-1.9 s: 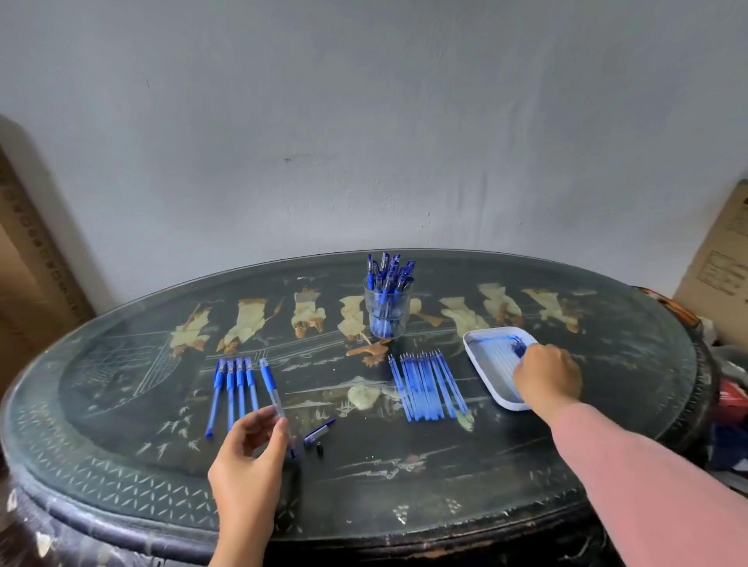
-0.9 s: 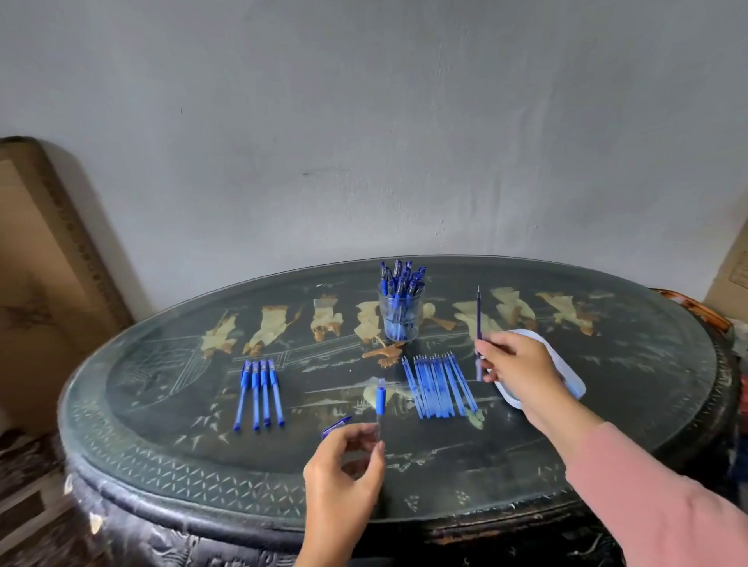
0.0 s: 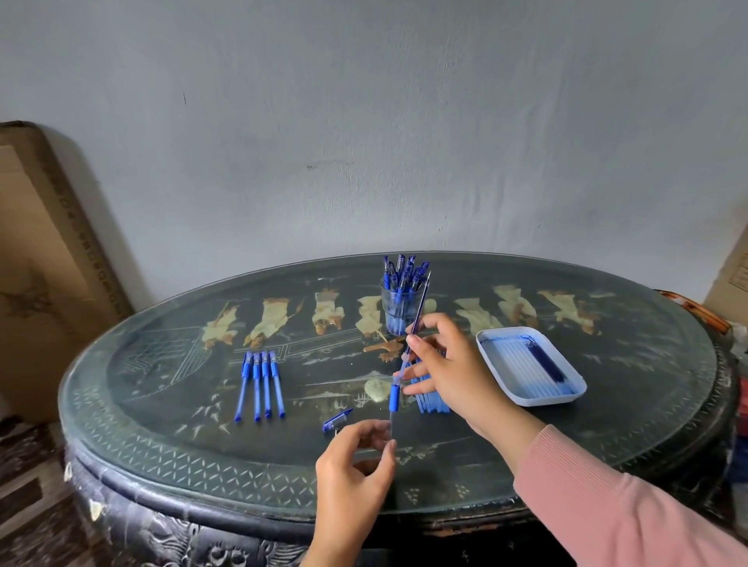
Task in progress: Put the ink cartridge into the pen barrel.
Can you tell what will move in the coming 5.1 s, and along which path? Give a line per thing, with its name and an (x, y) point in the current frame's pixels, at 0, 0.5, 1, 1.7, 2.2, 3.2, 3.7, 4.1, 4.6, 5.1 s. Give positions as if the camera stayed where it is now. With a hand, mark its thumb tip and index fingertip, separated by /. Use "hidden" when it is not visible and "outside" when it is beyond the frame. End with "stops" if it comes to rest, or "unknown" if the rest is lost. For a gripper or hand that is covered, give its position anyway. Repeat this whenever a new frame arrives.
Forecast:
clear pen barrel with blue grip: (394, 416) (392, 416) (392, 415) (275, 395) (280, 406) stops
small metal pen tip: (337, 430) (337, 430) (337, 430) (337, 430) (318, 397) (275, 370) stops
left hand: (390, 453)/(391, 434) (390, 453)/(391, 435) (390, 453)/(391, 434) (279, 427)/(272, 417) (284, 437)/(278, 424) stops
right hand: (409, 341)/(407, 338) (403, 339)/(400, 336) (400, 340)/(400, 336) (352, 429)/(349, 426) (320, 405)/(317, 404) (262, 375)/(273, 358) (261, 379)/(285, 367) (275, 374)/(269, 368) (274, 373)/(278, 377) (305, 379)/(295, 363)

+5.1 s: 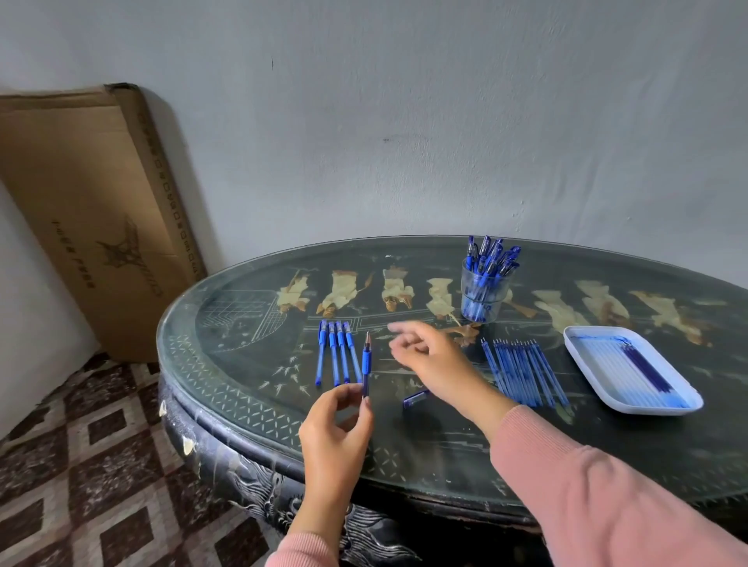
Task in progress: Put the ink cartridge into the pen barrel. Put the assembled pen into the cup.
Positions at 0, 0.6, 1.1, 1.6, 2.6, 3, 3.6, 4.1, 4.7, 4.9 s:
clear pen barrel with blue grip: (366, 375) (401, 374) (402, 375) (403, 374) (509, 219) (486, 253) hidden hidden hidden hidden
blue pen cap: (416, 397) (435, 322) (416, 321) (412, 336) (534, 188) (494, 229) hidden hidden hidden hidden
small metal pen tip: (368, 339) (408, 338) hidden hidden hidden hidden hidden hidden hidden hidden
clear pen barrel with blue grip: (353, 353) (353, 353) (353, 353) (353, 353) (353, 353) (353, 353) (353, 353) (350, 352) (378, 345) (429, 371)
blue pen cap: (347, 327) (347, 327) (347, 327) (347, 327) (347, 327) (347, 327) (347, 327) (347, 327) (364, 321) (400, 351)
left hand: (367, 408)/(364, 395) (398, 407)/(400, 398) (400, 408)/(402, 398) (397, 410)/(398, 396) (400, 417)/(398, 405) (401, 415)/(399, 406) (396, 419)/(398, 402) (283, 388)/(278, 379) (287, 393)/(281, 387) (303, 403)/(300, 384)
right hand: (393, 352)/(382, 336) (428, 320)/(436, 316) (409, 318)/(420, 310) (400, 342)/(407, 345) (521, 197)/(542, 182) (493, 229)/(501, 223) (467, 268)/(465, 263) (361, 365)/(368, 374) (397, 371)/(393, 379) (464, 402)/(462, 404)

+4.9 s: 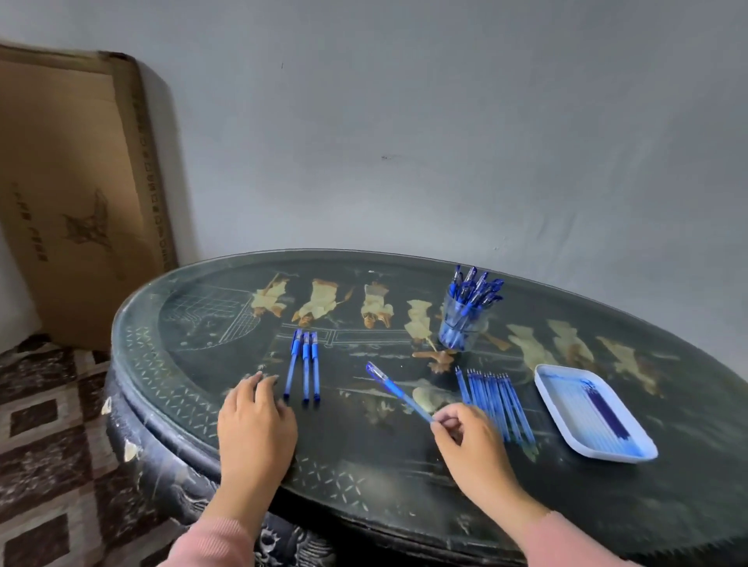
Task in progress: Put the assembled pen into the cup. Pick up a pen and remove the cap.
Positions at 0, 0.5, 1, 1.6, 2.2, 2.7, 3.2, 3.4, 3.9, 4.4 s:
clear pen barrel with blue grip: (404, 396) (482, 465) (479, 463) (490, 451) (486, 455) stops
blue pen cap: (375, 372) (427, 453) (434, 451) (412, 429) (394, 425) hidden hidden hidden hidden hidden
small metal pen tip: hidden hidden hidden (463, 439) (458, 445) (456, 451) stops
left hand: (268, 417)/(266, 396) (439, 456)/(442, 455) (448, 462)/(451, 457) (415, 428)/(418, 431) (402, 430)/(391, 419) (451, 459)/(457, 454) (441, 452)/(446, 457) (438, 450)/(446, 459) (469, 447)/(452, 448) (460, 459)/(455, 433)
right hand: (435, 432)/(434, 435) (507, 482)/(508, 476) (473, 467)/(469, 466) (489, 461)/(487, 457) (488, 462)/(479, 458) (483, 463)/(475, 458) (478, 462)/(476, 461) (477, 463)/(476, 461) (476, 464)/(473, 456) (482, 462)/(474, 456)

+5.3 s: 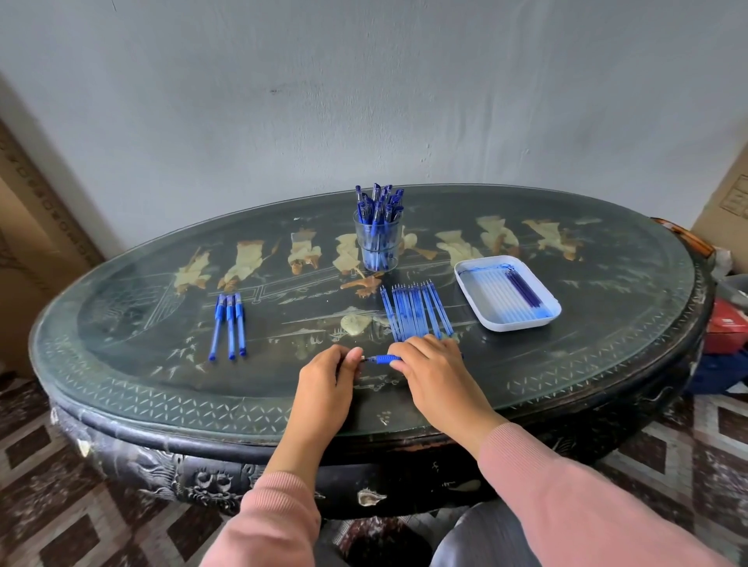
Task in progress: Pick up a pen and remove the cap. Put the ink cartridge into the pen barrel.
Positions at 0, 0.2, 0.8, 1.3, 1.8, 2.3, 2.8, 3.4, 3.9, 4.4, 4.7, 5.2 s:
clear pen barrel with blue grip: (395, 359) (390, 359) (384, 359) (384, 358) (392, 324) (390, 346) (389, 345) (259, 309) (271, 315) stops
small metal pen tip: (363, 358) (357, 356) (336, 361) (319, 364) stops
light blue ink cartridge: hidden hidden hidden hidden hidden (389, 297) (386, 256) (385, 279) (381, 298) (390, 315) hidden hidden
left hand: (357, 354)/(357, 378) (350, 350)/(351, 378) (305, 370)/(308, 366) (317, 375)/(324, 364) (394, 377)/(379, 352) (391, 376)/(388, 367) (391, 377)/(386, 366) (271, 338)/(264, 331) (278, 346)/(272, 339) stops
right hand: (396, 362)/(391, 361) (399, 364)/(385, 354) (416, 374)/(379, 349) (414, 374)/(378, 348) (391, 328)/(385, 309) (384, 309)/(384, 312) (390, 255)/(382, 248) (387, 291)/(391, 289) (386, 302)/(384, 294) (422, 279)/(419, 273) (531, 290)/(533, 292) (536, 296)/(534, 298)

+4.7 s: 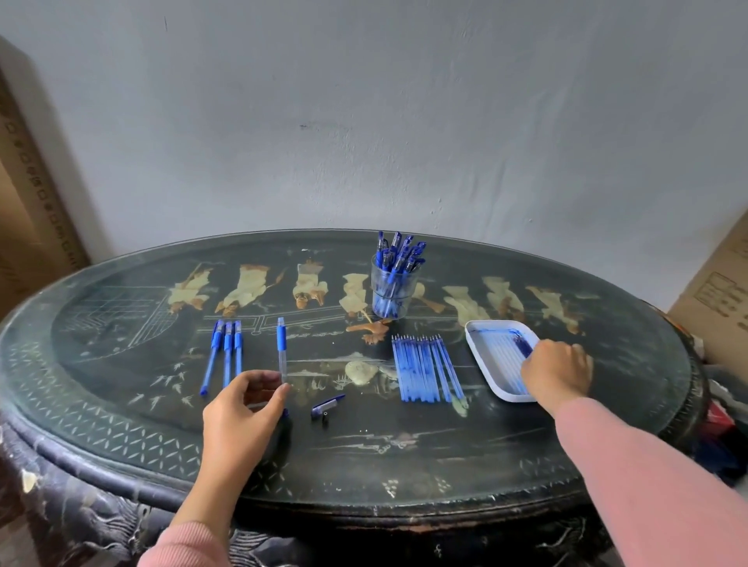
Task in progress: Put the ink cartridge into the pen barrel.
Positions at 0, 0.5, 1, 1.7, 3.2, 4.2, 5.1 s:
clear pen barrel with blue grip: (283, 357) (284, 356) (285, 357) (278, 366) (283, 373) (291, 376) (290, 378)
small metal pen tip: (325, 416) (325, 416) (325, 416) (325, 416) (325, 416) (292, 336) (295, 334)
dark blue ink cartridge: hidden hidden (521, 347) (331, 295) (285, 347) hidden hidden
left hand: (287, 389)/(281, 382) (287, 390)/(281, 382) (288, 390)/(283, 382) (279, 402)/(275, 393) (285, 407)/(280, 399) (287, 412)/(284, 402) (288, 414)/(284, 402)
right hand: (542, 361)/(542, 363) (546, 368)/(543, 369) (535, 365)/(544, 370) (323, 309)/(322, 307) (318, 374)/(313, 370) (299, 332)/(300, 327) (275, 344)/(298, 343)

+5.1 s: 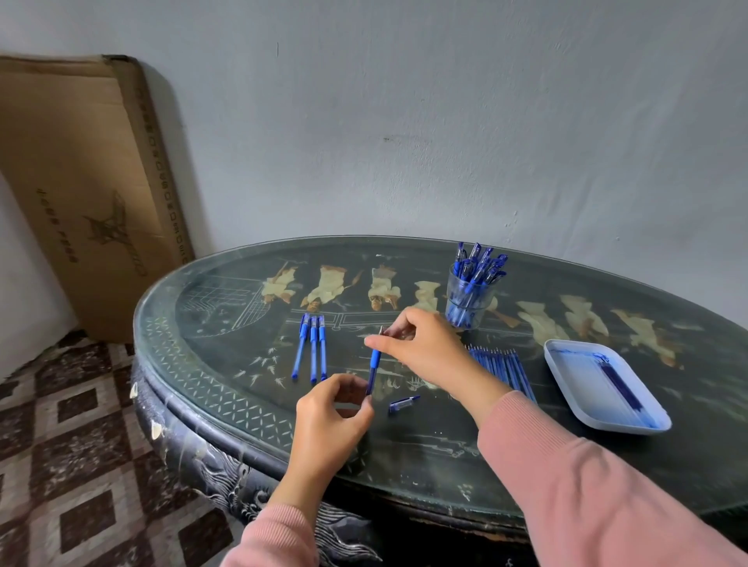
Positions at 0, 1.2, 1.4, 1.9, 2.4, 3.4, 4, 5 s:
clear pen barrel with blue grip: (373, 372) (373, 370) (372, 369) (371, 369) (371, 369) (378, 373) (377, 368) (430, 314)
blue pen cap: (403, 403) (403, 403) (403, 403) (403, 403) (403, 402) (383, 319) (382, 329) (452, 273)
right hand: (366, 338)/(384, 340) (374, 336)/(376, 338) (377, 336)/(363, 328) (372, 333)/(369, 339) (401, 408)/(393, 402) (385, 327)/(377, 309) (382, 338)/(376, 323) (442, 293)/(445, 264)

